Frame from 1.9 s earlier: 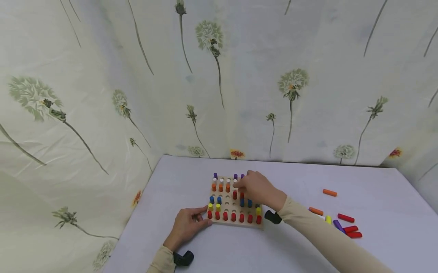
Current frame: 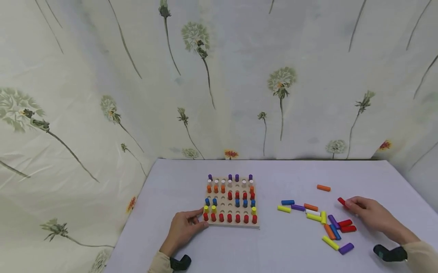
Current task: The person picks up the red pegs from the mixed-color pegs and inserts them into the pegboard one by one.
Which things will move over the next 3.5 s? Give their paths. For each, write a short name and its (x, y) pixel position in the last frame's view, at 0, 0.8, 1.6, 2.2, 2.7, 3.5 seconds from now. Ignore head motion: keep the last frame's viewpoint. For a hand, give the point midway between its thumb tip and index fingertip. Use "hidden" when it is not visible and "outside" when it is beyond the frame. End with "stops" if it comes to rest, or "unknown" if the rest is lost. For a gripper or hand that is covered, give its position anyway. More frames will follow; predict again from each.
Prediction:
red peg: (343, 202) (316, 190) (243, 183) (223, 189) (223, 196) hidden
right hand: (348, 201) (324, 182) (253, 176) (231, 182) (229, 188) (227, 193)

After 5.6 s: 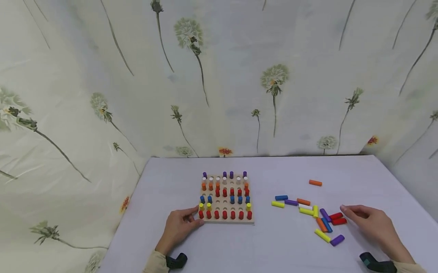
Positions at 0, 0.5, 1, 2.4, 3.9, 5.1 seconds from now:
red peg: (336, 216) (333, 217) (336, 217) (249, 179) (211, 192) hidden
right hand: (349, 206) (341, 209) (345, 209) (258, 172) (218, 187) (217, 190)

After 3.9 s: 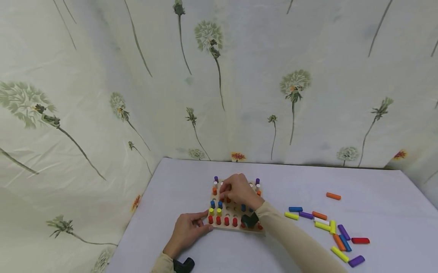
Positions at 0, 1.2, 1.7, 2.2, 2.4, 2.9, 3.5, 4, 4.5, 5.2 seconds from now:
red peg: (361, 240) (361, 240) (361, 240) (361, 240) (361, 240) (362, 240) (362, 222) (339, 200) (288, 194) (230, 188)
right hand: (229, 192) (228, 195) (256, 193) (328, 207) (350, 218) (365, 236) (368, 224) (346, 201) (297, 187) (241, 183)

